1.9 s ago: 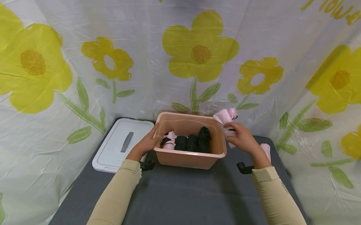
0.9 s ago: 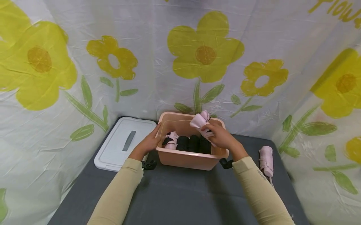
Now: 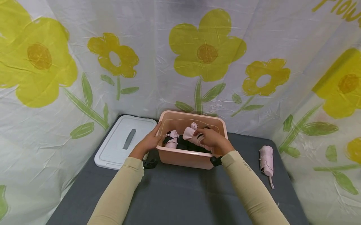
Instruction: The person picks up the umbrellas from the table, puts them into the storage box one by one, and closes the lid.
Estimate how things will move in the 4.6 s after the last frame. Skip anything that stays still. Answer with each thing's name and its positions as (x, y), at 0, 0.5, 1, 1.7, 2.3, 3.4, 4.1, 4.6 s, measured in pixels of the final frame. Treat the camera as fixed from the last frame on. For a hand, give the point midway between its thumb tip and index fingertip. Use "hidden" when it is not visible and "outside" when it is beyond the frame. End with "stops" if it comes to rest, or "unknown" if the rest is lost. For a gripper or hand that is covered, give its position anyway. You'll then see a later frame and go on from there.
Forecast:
pink folded umbrella: (195, 137) (187, 141) stops
right hand: (195, 138) (192, 137) (194, 138) (204, 137) (214, 135) (240, 136) (249, 142) (253, 148)

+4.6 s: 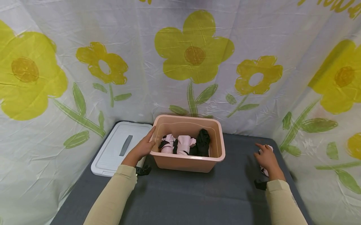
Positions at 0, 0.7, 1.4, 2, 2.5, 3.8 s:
pink folded umbrella with strap: (267, 159) (267, 160) (267, 159) (267, 159) (267, 160) (259, 160)
right hand: (251, 148) (255, 154) (254, 155) (258, 158) (257, 160) (251, 157)

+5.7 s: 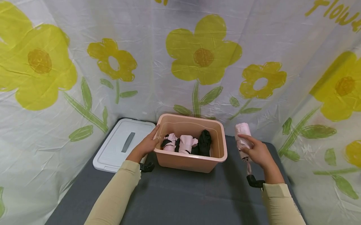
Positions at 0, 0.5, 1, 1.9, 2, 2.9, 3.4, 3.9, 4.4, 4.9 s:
pink folded umbrella with strap: (244, 139) (236, 134) (228, 131) (209, 131) (208, 132) (200, 135) (197, 143) stops
left hand: (156, 131) (156, 131) (157, 131) (157, 131) (157, 132) (158, 131) (157, 131) (158, 131) (155, 128) (142, 128)
right hand: (236, 141) (228, 136) (220, 134) (204, 135) (203, 136) (195, 139) (198, 133) (201, 137) (203, 139) (206, 141)

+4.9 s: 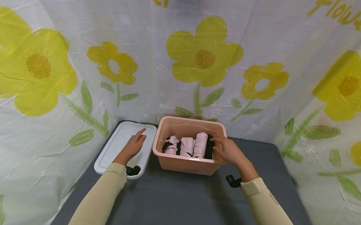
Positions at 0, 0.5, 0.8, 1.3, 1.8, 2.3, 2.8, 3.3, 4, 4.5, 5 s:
white box lid with gray handle: (127, 148) (127, 148) (127, 148) (128, 147) (127, 147) (124, 147) (120, 141) (118, 136) (119, 131) (127, 130) (131, 133)
left hand: (143, 131) (133, 139) (129, 144) (129, 146) (126, 147) (122, 146) (118, 141) (116, 135) (115, 130) (121, 130) (126, 132)
right hand: (208, 143) (210, 149) (212, 152) (212, 161) stops

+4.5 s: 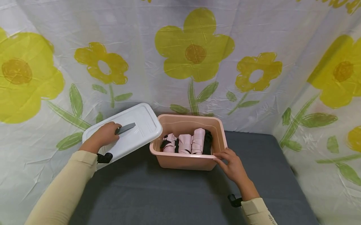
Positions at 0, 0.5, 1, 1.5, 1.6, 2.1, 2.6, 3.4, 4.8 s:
white box lid with gray handle: (122, 131) (126, 134) (131, 133) (139, 134) (140, 134) (142, 134) (148, 132) (157, 131) (171, 132)
left hand: (117, 131) (122, 133) (128, 131) (135, 133) (135, 135) (138, 134) (142, 132) (153, 131) (166, 130)

